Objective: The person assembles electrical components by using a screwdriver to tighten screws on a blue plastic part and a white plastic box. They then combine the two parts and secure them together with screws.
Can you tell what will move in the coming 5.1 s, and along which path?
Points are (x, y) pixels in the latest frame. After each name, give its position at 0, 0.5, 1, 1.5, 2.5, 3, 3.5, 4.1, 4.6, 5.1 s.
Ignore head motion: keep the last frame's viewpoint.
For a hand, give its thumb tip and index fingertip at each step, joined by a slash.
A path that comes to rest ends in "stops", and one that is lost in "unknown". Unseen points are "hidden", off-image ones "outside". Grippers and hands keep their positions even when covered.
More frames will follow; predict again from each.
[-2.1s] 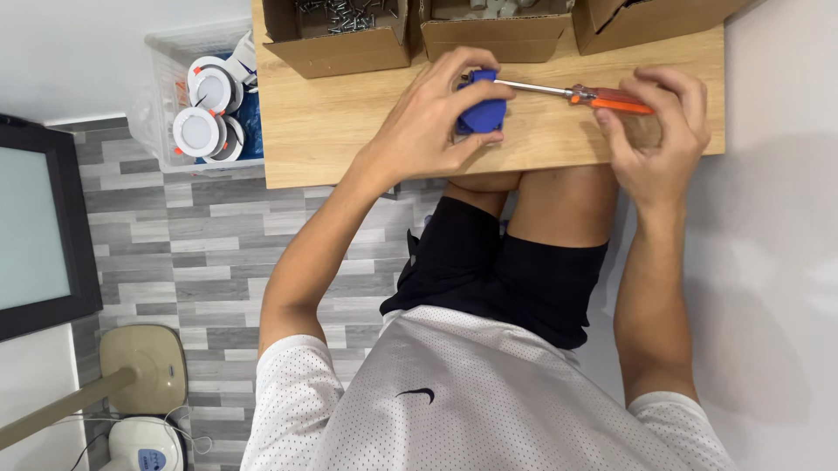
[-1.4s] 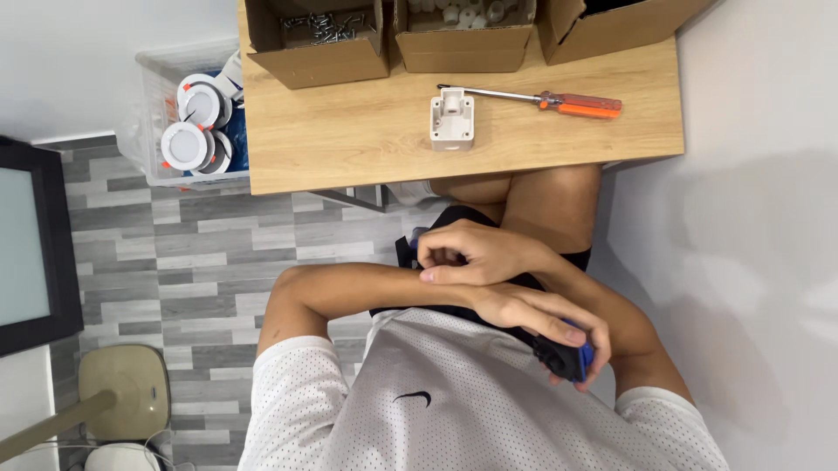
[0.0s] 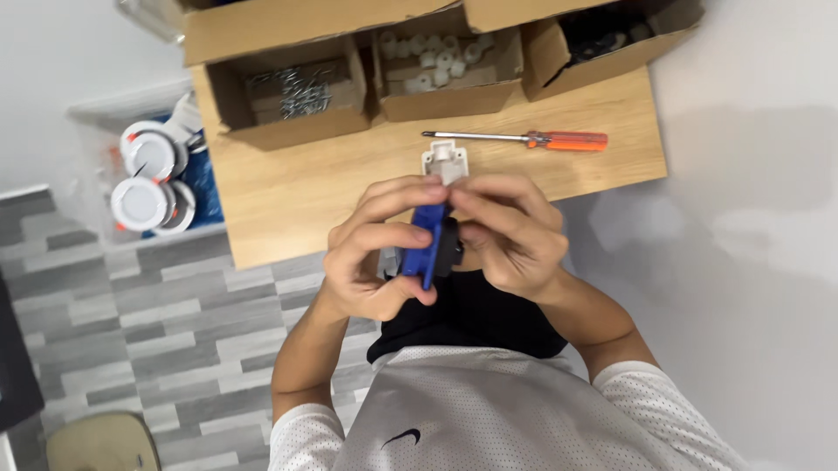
blue and black socket with flip lid: (429, 243) (306, 135) (58, 40) outside outside outside outside outside outside outside
orange-handled screwdriver: (528, 137) (528, 137) (528, 137) (534, 138) outside outside outside outside outside outside
left hand: (436, 301)/(432, 237) (307, 194)/(286, 122) (121, 78)/outside unknown
right hand: (459, 220)/(455, 197) (586, 97)/(572, 105) (618, 82)/(600, 74) (518, 149)/(512, 137) outside outside outside outside outside outside

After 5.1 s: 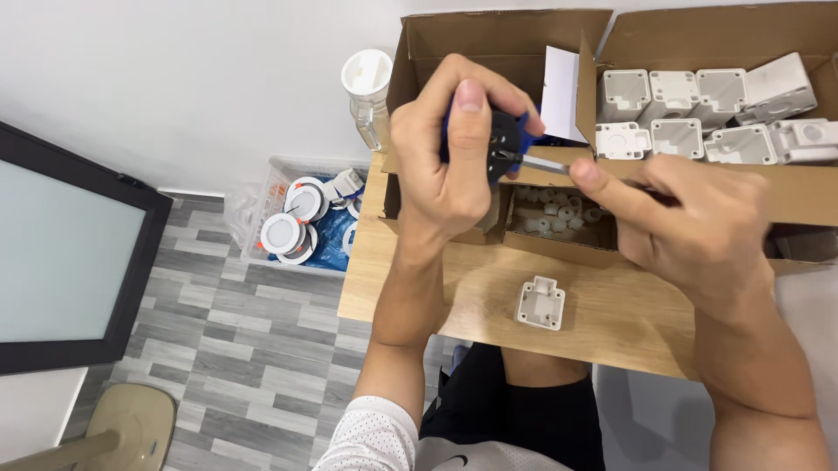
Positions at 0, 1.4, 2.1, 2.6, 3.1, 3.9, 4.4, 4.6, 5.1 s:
blue and black socket with flip lid: (498, 137) (487, 164) (485, 142) (309, 169) (335, 171) (453, 146) (472, 154) (468, 152) (526, 123)
orange-handled screwdriver: (609, 181) (607, 204) (591, 201) (827, 274) outside (670, 419) (686, 423) (693, 422) (779, 405)
left hand: (475, 86)/(517, 115) (450, 114)/(502, 131) (466, 90)/(500, 110) (234, 139)/(305, 131) (247, 143)/(329, 139) (422, 188)/(414, 92) (515, 237)/(435, 93) (487, 260)/(436, 85) (581, 180)/(543, 40)
right hand: (656, 161)/(579, 169) (621, 179)/(576, 198) (573, 201)/(546, 174) outside/(769, 212) (737, 466)/(762, 377) outside/(762, 470) outside outside outside/(639, 448)

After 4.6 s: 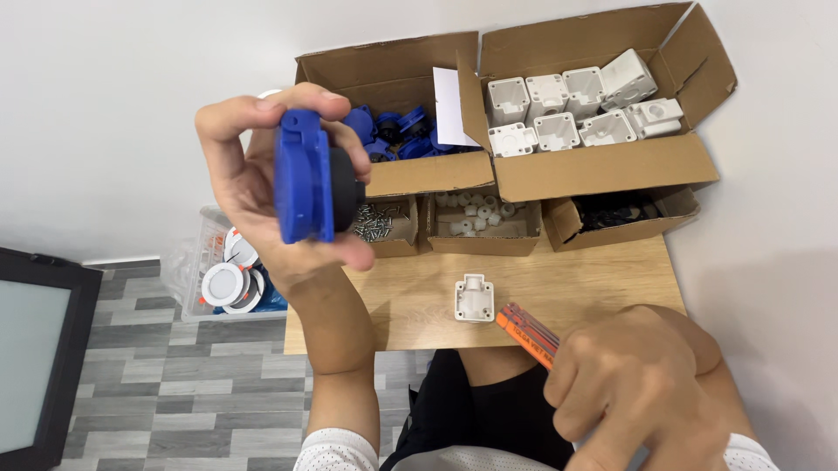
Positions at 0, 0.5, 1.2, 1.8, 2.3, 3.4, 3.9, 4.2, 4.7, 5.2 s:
blue and black socket with flip lid: (314, 178) (358, 145) (475, 147) (465, 160) (473, 159) (456, 144) (452, 138) (470, 146) (472, 141) (479, 132)
orange-handled screwdriver: (576, 379) (611, 346) (563, 219) (606, 205) (609, 136) (531, 214) (579, 178) (577, 179) (582, 180) (588, 175)
left hand: (357, 271)/(270, 124) (422, 187)/(348, 76) (459, 172)/(496, 91) (424, 129)/(491, 129) (429, 119)/(490, 136) (417, 138)/(469, 97) (476, 164)/(463, 93) (475, 172)/(469, 107) (454, 152)/(457, 110) (467, 175)/(450, 99)
right hand: outside/(661, 442) (560, 422)/(521, 413) (478, 172)/(498, 143) (545, 185)/(530, 141) (578, 104)/(551, 124) (463, 170)/(473, 146) (520, 137)/(511, 86) (511, 143)/(504, 100) (514, 140)/(517, 111) (521, 137)/(525, 95)

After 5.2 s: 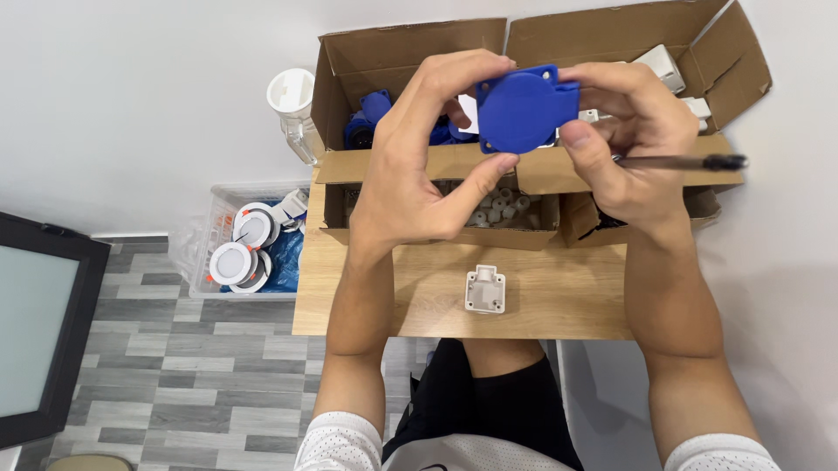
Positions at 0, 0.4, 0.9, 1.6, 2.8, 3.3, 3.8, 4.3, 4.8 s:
blue and black socket with flip lid: (524, 111) (513, 112) (514, 116) (515, 112) (396, 69) (394, 90) hidden hidden hidden
orange-handled screwdriver: (631, 162) (616, 166) (616, 164) (626, 160) (526, 259) (510, 278) (528, 251) (666, 191) (691, 150)
white plastic socket box: (484, 290) (484, 290) (484, 290) (484, 290) (484, 290) (481, 294) (479, 249) (580, 123) (608, 110)
left hand: (512, 153)/(504, 72) (503, 134)/(505, 69) (508, 152)/(513, 97) (510, 142)/(509, 81) (422, 86)/(398, 36) (411, 112)/(391, 68) (449, 96)/(427, 51) (573, 183)/(562, 77) (552, 179)/(564, 98)
right hand: (564, 120)/(570, 77) (547, 132)/(556, 97) (556, 129)/(558, 79) (577, 121)/(562, 67) (506, 264)/(473, 247) (498, 320)/(475, 273) (496, 286)/(459, 232) (557, 180)/(613, 97) (636, 154)/(622, 48)

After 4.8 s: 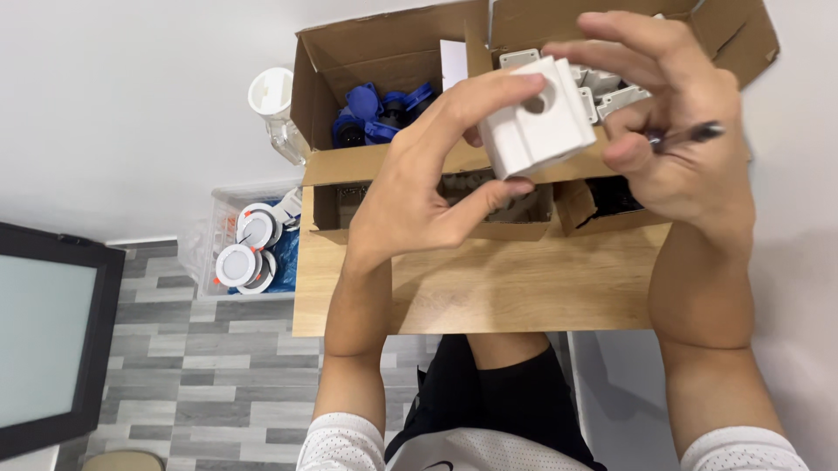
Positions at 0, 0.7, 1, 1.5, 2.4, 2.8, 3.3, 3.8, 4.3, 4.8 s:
orange-handled screwdriver: (668, 139) (674, 154) (675, 158) (651, 189) (655, 161) (643, 178) (640, 191) (637, 196) stops
white plastic socket box: (537, 118) (562, 131) (554, 128) (558, 127) (534, 111) (545, 120) (567, 135) (577, 144) (596, 142) (589, 143)
left hand: (524, 176)/(527, 90) (503, 151)/(499, 87) (498, 175)/(519, 71) (501, 159)/(520, 47) (512, 189)/(466, 55) (541, 172)/(478, 133) (558, 182)/(518, 117) (577, 172)/(518, 142) (567, 181)/(522, 154) (564, 182)/(527, 159)
right hand: (606, 147)/(592, 29) (546, 202)/(573, 57) (537, 196)/(578, 72) (522, 151)/(574, 82) (568, 154)/(557, 36) (566, 165)/(530, 51) (559, 177)/(521, 60) (564, 182)/(513, 80) (567, 186)/(513, 88) (571, 189)/(516, 92)

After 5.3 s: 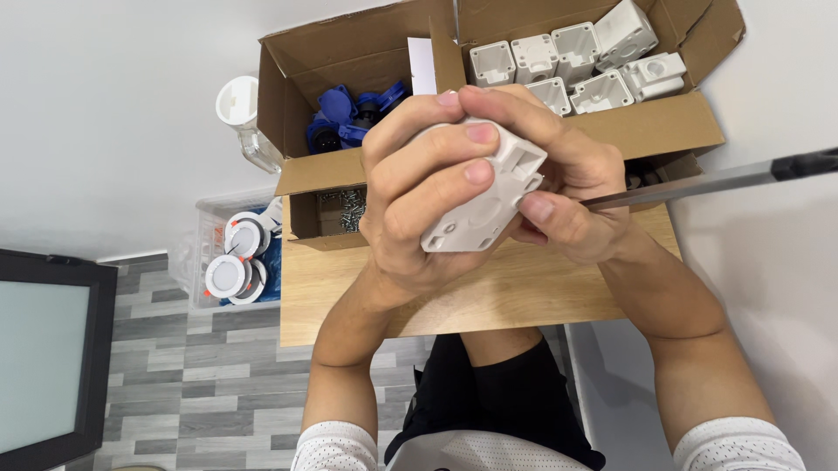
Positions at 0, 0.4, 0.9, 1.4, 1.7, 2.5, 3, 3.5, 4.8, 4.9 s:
orange-handled screwdriver: (600, 203) (599, 202) (596, 200) (589, 202) (588, 201) (590, 184) (586, 176) (578, 178) (570, 180) (569, 179)
white plastic socket box: (484, 190) (483, 190) (482, 189) (482, 187) (482, 186) (480, 177) (477, 171) (482, 165) stops
left hand: (514, 195)/(477, 175) (505, 193)/(480, 174) (517, 192)/(474, 175) (504, 193)/(474, 174) (512, 192)/(474, 172) (509, 188)/(476, 162) (513, 179)/(470, 152) (530, 175)/(523, 151) (531, 166)/(529, 149) (532, 164)/(529, 148)
right hand: (529, 201)/(474, 97) (528, 201)/(474, 94) (526, 201)/(475, 87) (517, 208)/(474, 85) (520, 203)/(476, 81) (524, 188)/(480, 75) (520, 182)/(480, 71) (515, 209)/(486, 68) (507, 213)/(472, 85) (509, 210)/(471, 84)

